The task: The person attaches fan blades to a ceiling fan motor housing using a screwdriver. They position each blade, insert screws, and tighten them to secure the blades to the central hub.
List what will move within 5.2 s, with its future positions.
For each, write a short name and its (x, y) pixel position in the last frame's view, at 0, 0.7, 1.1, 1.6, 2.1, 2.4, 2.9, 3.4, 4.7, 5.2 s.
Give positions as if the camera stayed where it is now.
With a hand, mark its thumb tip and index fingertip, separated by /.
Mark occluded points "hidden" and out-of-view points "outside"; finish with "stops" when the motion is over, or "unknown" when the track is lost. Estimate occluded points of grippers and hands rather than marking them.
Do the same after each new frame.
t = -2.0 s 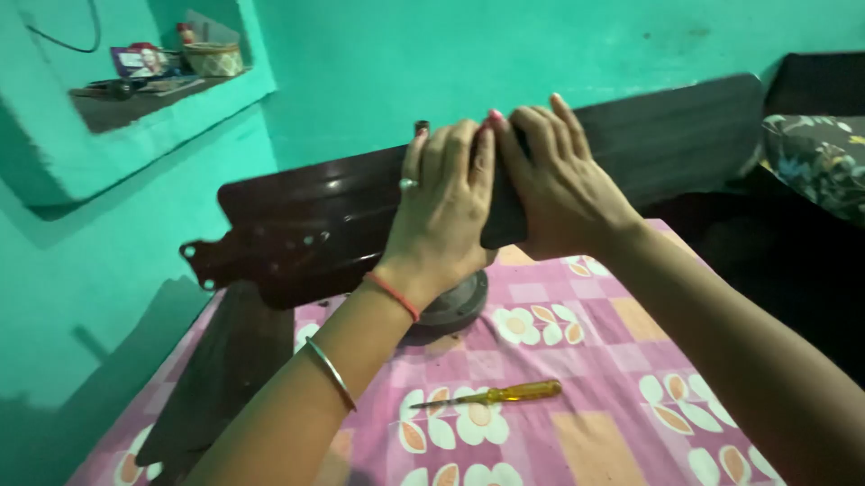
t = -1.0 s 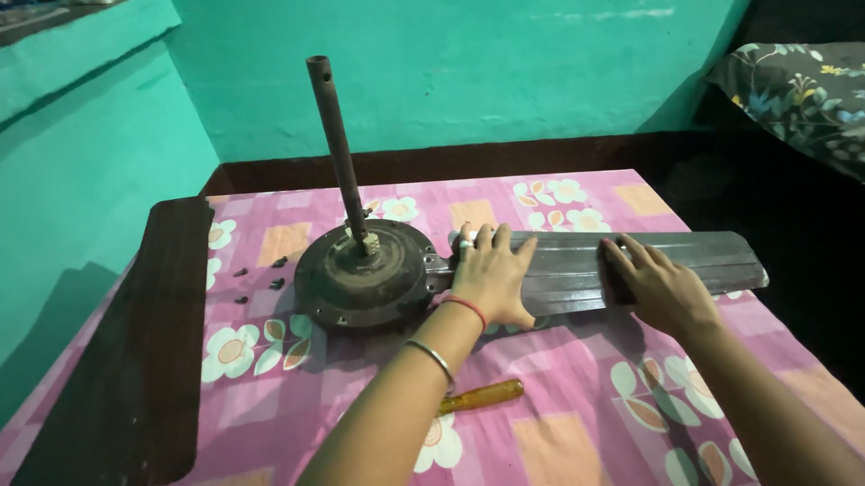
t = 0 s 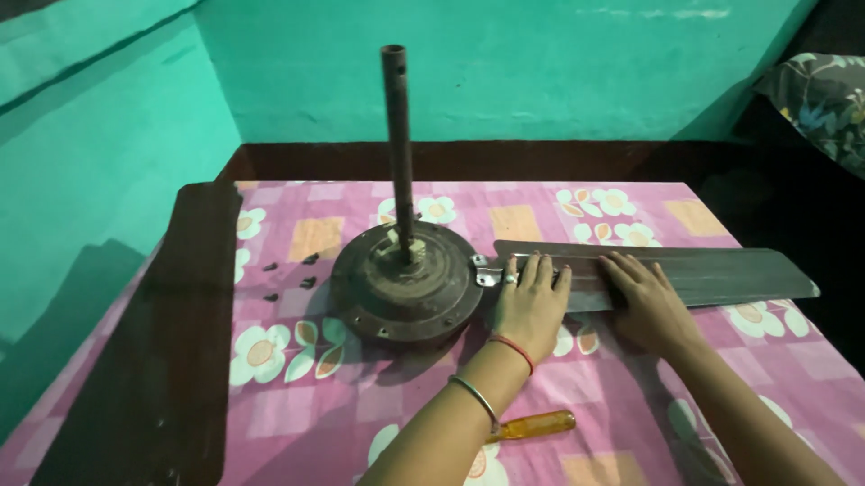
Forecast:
yellow-handled screwdriver: (499, 432) (499, 432) (499, 432) (499, 432) (499, 432) (499, 432) (494, 422) (484, 420) (423, 278) (469, 174)
small dark screw: (272, 297) (272, 297) (271, 297) (272, 281) (350, 273) (487, 271) (487, 265) (475, 260) stops
left hand: (546, 309)/(562, 265) (251, 299)/(248, 280) (264, 299)/(261, 292) (277, 277)/(277, 272) (327, 271)/(327, 268) (440, 339)/(438, 332) (504, 437)/(506, 407) (500, 426)/(501, 396) (432, 274)/(427, 254) (485, 162)/(452, 83)
right hand: (620, 312)/(603, 254) (325, 325)/(311, 309) (292, 311)/(287, 305) (293, 288)/(275, 270) (356, 282)/(351, 265) (493, 286)/(487, 263) (493, 271)/(496, 257) (479, 264)/(477, 250) (473, 262)/(473, 251) (471, 263)/(473, 252)

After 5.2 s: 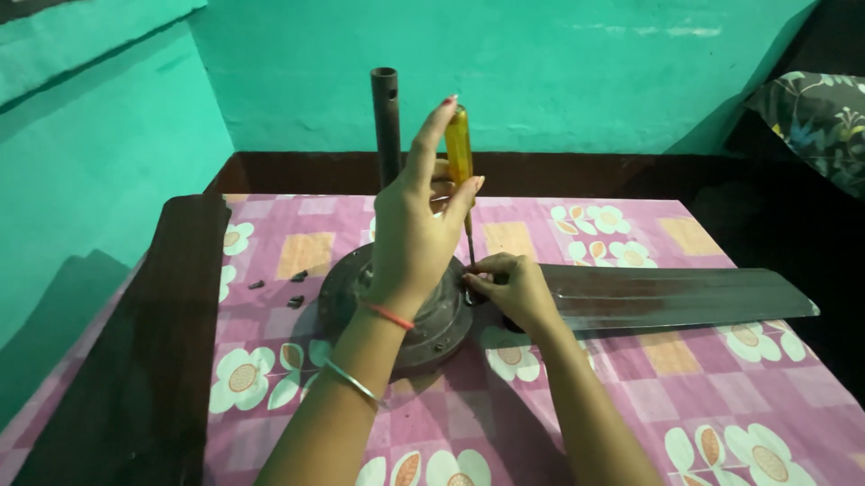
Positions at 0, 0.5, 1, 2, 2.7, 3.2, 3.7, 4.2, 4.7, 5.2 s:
yellow-handled screwdriver: (465, 193) (479, 201) (489, 200) (478, 195) (479, 196) (483, 196) stops
left hand: (482, 181)/(448, 102) (498, 188)/(479, 120) (501, 181)/(496, 112) (503, 149)/(486, 117) (506, 135)/(491, 113) (508, 147)/(503, 101) (506, 150)/(499, 111) (510, 144)/(507, 95) (505, 146)/(493, 104) (511, 146)/(508, 108)

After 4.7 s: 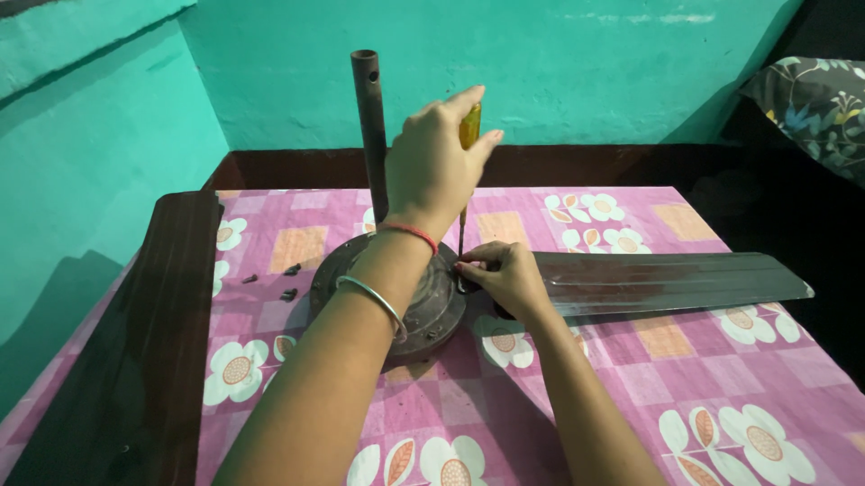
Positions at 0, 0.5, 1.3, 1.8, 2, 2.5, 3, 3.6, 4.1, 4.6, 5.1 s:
dark brown fan blade: (635, 283) (635, 283) (635, 283) (635, 283) (635, 283) (625, 278) (636, 280) (673, 263) stops
right hand: (460, 267)/(465, 259) (460, 266)/(465, 259) (460, 268)/(464, 259) (462, 269)/(462, 260) (472, 268)/(461, 257) (602, 285)/(682, 310) (601, 272)/(598, 278) (615, 270)/(635, 267) (615, 269)/(624, 264) stops

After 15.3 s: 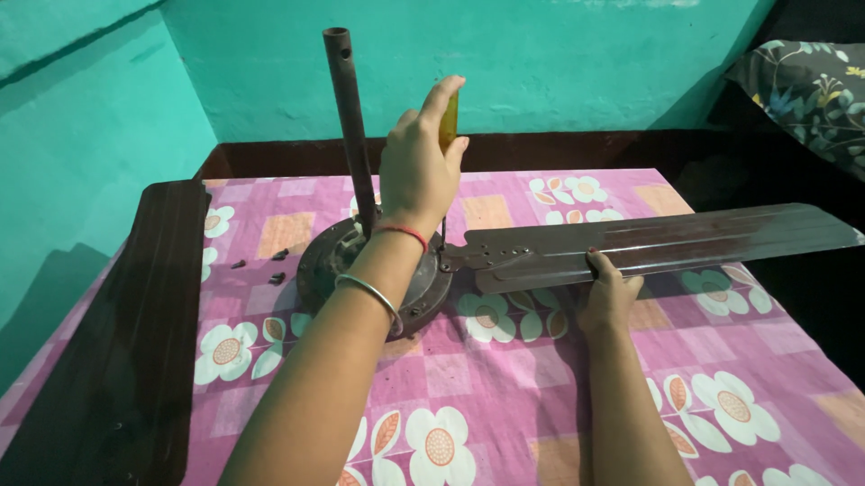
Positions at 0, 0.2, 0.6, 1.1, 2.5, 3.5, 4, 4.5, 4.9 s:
dark brown fan blade: (649, 246) (649, 244) (648, 244) (648, 244) (646, 241) (646, 239) (648, 237) (646, 238) (628, 236)
yellow-handled screwdriver: (446, 167) (447, 167) (445, 164) (457, 166) (458, 161) (456, 162) (460, 180) (457, 372) (443, 368)
left hand: (464, 140)/(457, 73) (462, 139)/(455, 72) (457, 145)/(442, 73) (473, 146)/(469, 72) (475, 141)/(470, 67) (472, 149)/(473, 72) (475, 160)/(469, 80) (479, 373)/(482, 357) (459, 296)/(436, 243)
right hand: (593, 251)/(613, 248) (595, 252)/(616, 250) (594, 251)/(612, 246) (596, 252)/(616, 249) (568, 257)/(560, 255) (562, 256)/(553, 256) (559, 255)/(550, 254) (567, 248)/(554, 249) (534, 234)/(579, 196)

